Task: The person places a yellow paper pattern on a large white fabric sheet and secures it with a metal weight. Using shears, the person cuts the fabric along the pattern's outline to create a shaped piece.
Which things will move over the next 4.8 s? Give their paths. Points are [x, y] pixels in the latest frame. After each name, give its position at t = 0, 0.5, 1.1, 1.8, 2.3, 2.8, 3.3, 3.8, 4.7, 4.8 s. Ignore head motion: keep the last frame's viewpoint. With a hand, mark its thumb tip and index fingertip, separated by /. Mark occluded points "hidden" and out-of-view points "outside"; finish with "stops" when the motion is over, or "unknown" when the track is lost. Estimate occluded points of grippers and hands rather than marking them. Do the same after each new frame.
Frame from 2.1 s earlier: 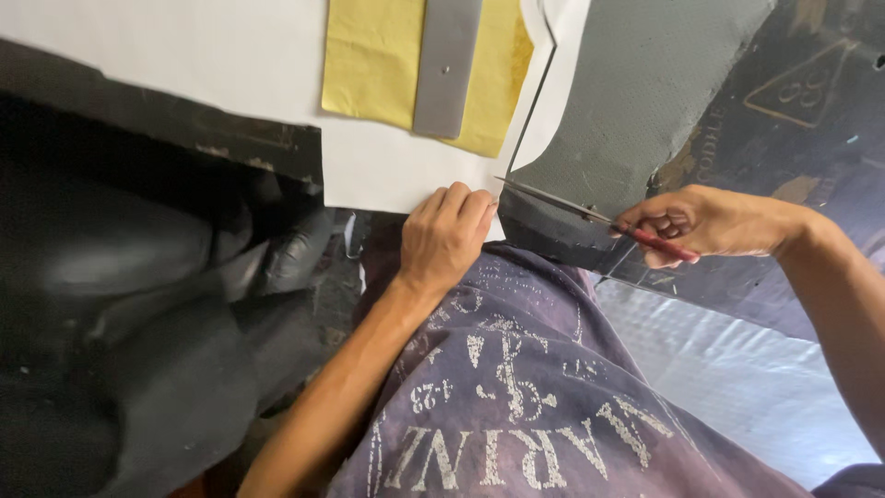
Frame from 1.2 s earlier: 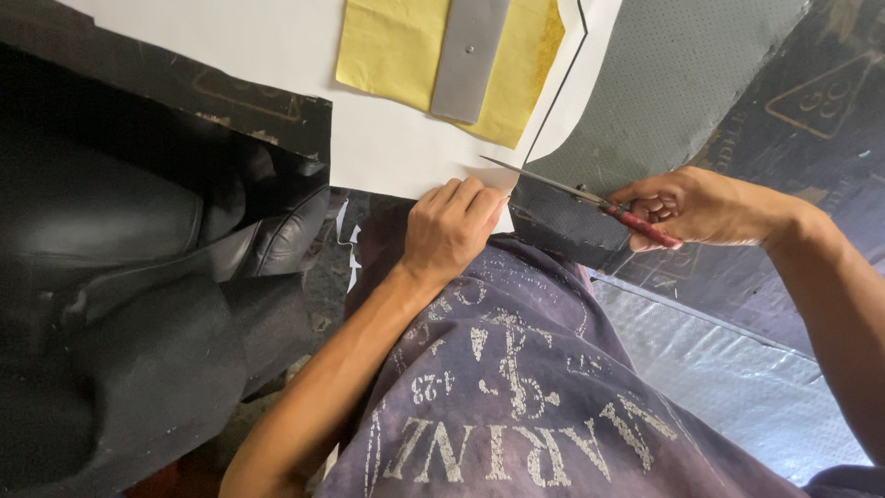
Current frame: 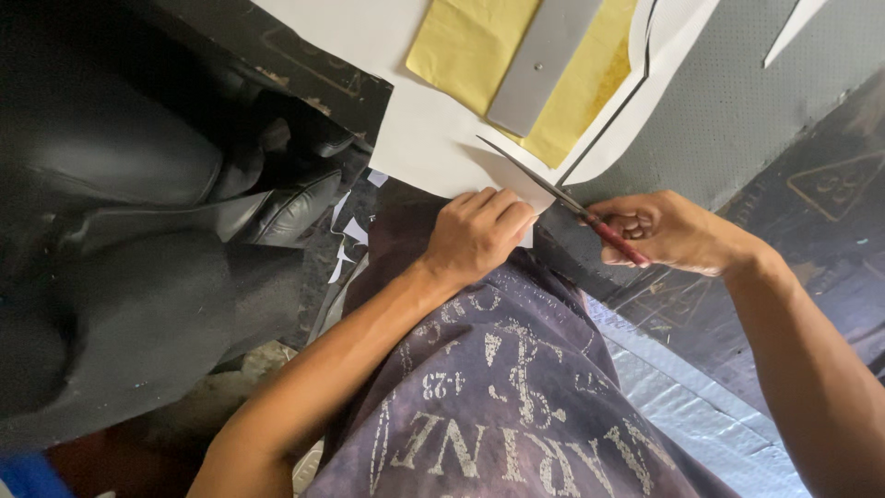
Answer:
red-handled shears: [570, 203] [537, 195] [496, 183] [491, 178] [668, 189] [840, 44] outside outside outside outside
rectangular white fabric offcut: hidden [427, 173] [402, 175] [423, 168] hidden hidden hidden hidden hidden hidden
curved white fabric strip: [639, 104] [639, 104] [639, 104] [639, 104] [639, 104] [639, 104] [639, 104] [639, 104] outside outside
left hand: [529, 220]/[520, 219] [511, 232]/[506, 224] [495, 239]/[500, 222] [509, 238]/[521, 213] [354, 314]/[346, 320] [432, 227]/[424, 227] [827, 88]/[879, 10] outside outside outside
right hand: [600, 258]/[584, 217] [570, 252]/[553, 205] [530, 243]/[514, 194] [518, 213]/[488, 172] [743, 256]/[644, 199] [867, 79]/[787, 82] outside outside outside outside

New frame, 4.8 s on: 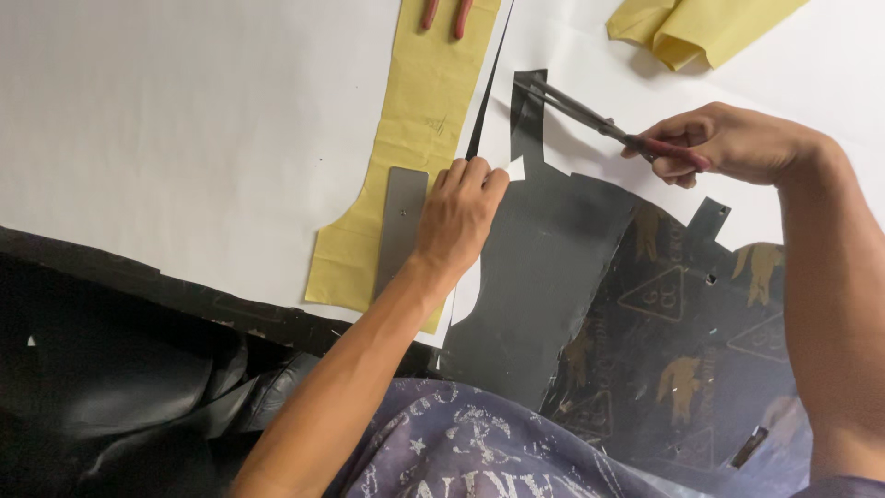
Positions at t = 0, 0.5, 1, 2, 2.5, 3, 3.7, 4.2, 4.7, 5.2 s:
red-handled shears: [613, 131] [586, 101] [577, 244] [436, 377] [469, 397] [534, 388] [479, 379] [487, 383] [458, 370] [453, 362]
curved white fabric strip: [491, 166] [496, 156] [264, 468] hidden hidden hidden hidden hidden hidden hidden
left hand: [489, 190]/[495, 185] [492, 190]/[499, 185] [258, 475]/[258, 468] [309, 432]/[309, 430] [311, 315]/[286, 302] [297, 319]/[279, 317] [332, 347]/[321, 347] [323, 327]/[303, 319] [330, 324]/[314, 312] [331, 324]/[314, 311]
right hand: [664, 168]/[632, 156] [642, 145]/[612, 120] [627, 304]/[571, 269] [455, 432]/[449, 390] [493, 451]/[487, 399] [559, 438]/[549, 392] [502, 427]/[495, 386] [506, 438]/[504, 387] [479, 417]/[475, 373] [474, 405]/[470, 367]

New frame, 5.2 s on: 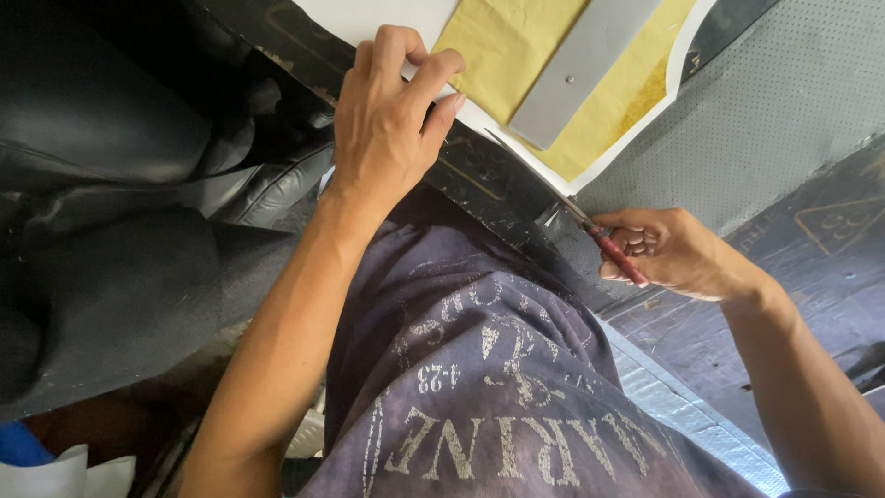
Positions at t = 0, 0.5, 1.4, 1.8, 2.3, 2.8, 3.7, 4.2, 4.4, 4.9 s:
red-handled shears: [577, 214] [575, 209] [574, 216] [579, 218] [577, 216] [567, 204] [583, 223] [580, 223] [584, 232] [569, 205]
left hand: [460, 101]/[459, 66] [458, 99]/[454, 64] [456, 95]/[457, 63] [478, 129]/[455, 115] [501, 155]/[505, 168] [499, 155]/[504, 172] [457, 132]/[464, 134] [467, 132]/[466, 140] [475, 145]/[481, 147] [479, 149]/[481, 153]
right hand: [599, 274]/[590, 227] [597, 270]/[591, 224] [615, 276]/[583, 236] [615, 278]/[588, 240] [609, 273]/[592, 228] [597, 266]/[584, 216] [615, 287]/[593, 242] [616, 285]/[594, 244] [621, 295]/[591, 256] [607, 268]/[581, 224]

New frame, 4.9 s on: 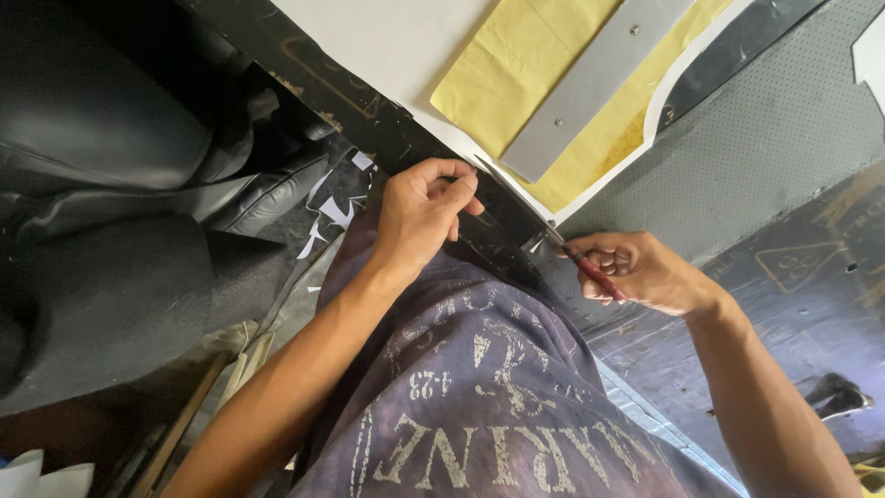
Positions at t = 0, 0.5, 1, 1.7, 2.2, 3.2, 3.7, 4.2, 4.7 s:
red-handled shears: [553, 232] [551, 232] [550, 233] [539, 224] [525, 211] [515, 199] [504, 195] [525, 225] [516, 244]
thin white fabric sliver: hidden hidden hidden hidden hidden hidden [444, 150] [419, 162] [402, 101]
left hand: [474, 178]/[475, 181] [475, 179]/[476, 179] [474, 171]/[475, 181] [476, 175]/[478, 190] [477, 180]/[477, 193] [484, 192]/[483, 203] [491, 212]/[489, 221] [395, 196]/[389, 193] [515, 80]/[555, 82]
right hand: [585, 293]/[563, 251] [580, 286]/[563, 244] [573, 293]/[565, 245] [562, 284]/[552, 233] [550, 274]/[538, 222] [539, 256]/[526, 203] [527, 258]/[518, 207] [533, 286]/[540, 229] [517, 313]/[513, 271]

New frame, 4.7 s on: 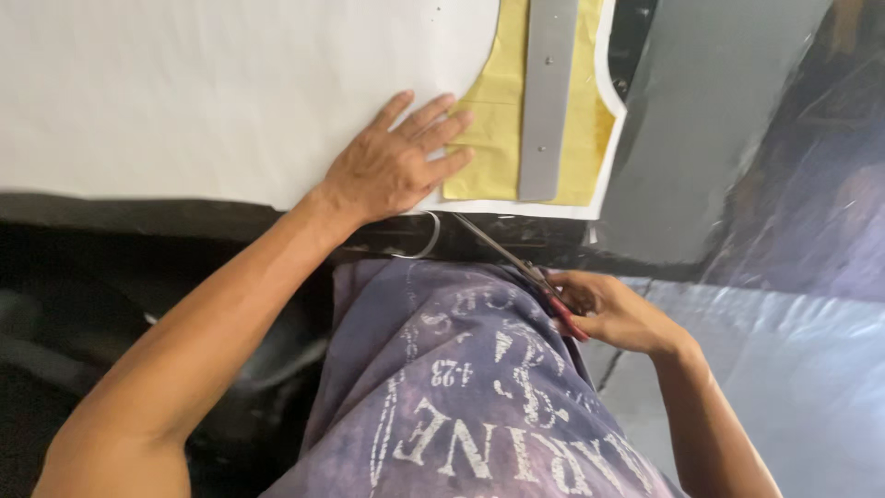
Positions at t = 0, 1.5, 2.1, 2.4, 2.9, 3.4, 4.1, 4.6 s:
red-handled shears: [526, 270] [427, 290] [421, 297] [421, 292] [422, 293] [422, 289] [426, 280] [426, 268]
left hand: [438, 170]/[466, 152] [409, 207]/[442, 177] [410, 207]/[441, 175] [410, 208]/[443, 176] [412, 209]/[444, 177] [411, 208]/[444, 177] [412, 211]/[448, 174] [408, 211]/[423, 175]
right hand: [556, 325]/[540, 289] [406, 356]/[424, 324] [398, 357]/[417, 325] [399, 353]/[419, 320] [399, 353]/[422, 321] [401, 353]/[418, 321] [407, 344]/[422, 310] [406, 327]/[420, 292]

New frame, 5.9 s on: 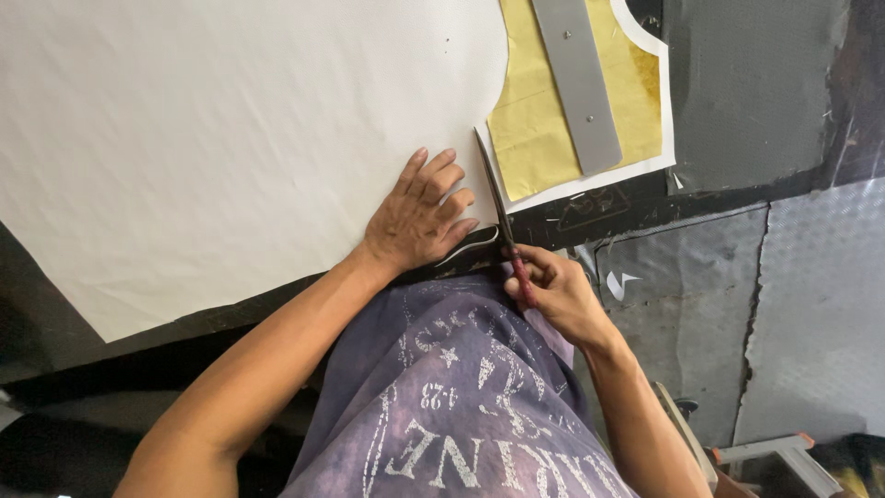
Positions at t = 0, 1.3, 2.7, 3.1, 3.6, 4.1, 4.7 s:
red-handled shears: [503, 221] [474, 217] [461, 206] [457, 201] [457, 194] [463, 193] [474, 189]
left hand: [473, 223]/[468, 195] [455, 208]/[458, 169] [456, 235]/[454, 170] [449, 233]/[455, 171] [445, 230]/[433, 212] [443, 238]/[441, 175] [444, 257]/[440, 181]
right hand: [507, 284]/[505, 252] [458, 275]/[457, 263] [422, 247]/[423, 241] [416, 240]/[416, 233] [416, 233]/[415, 226] [429, 239]/[425, 224] [448, 241]/[440, 224]

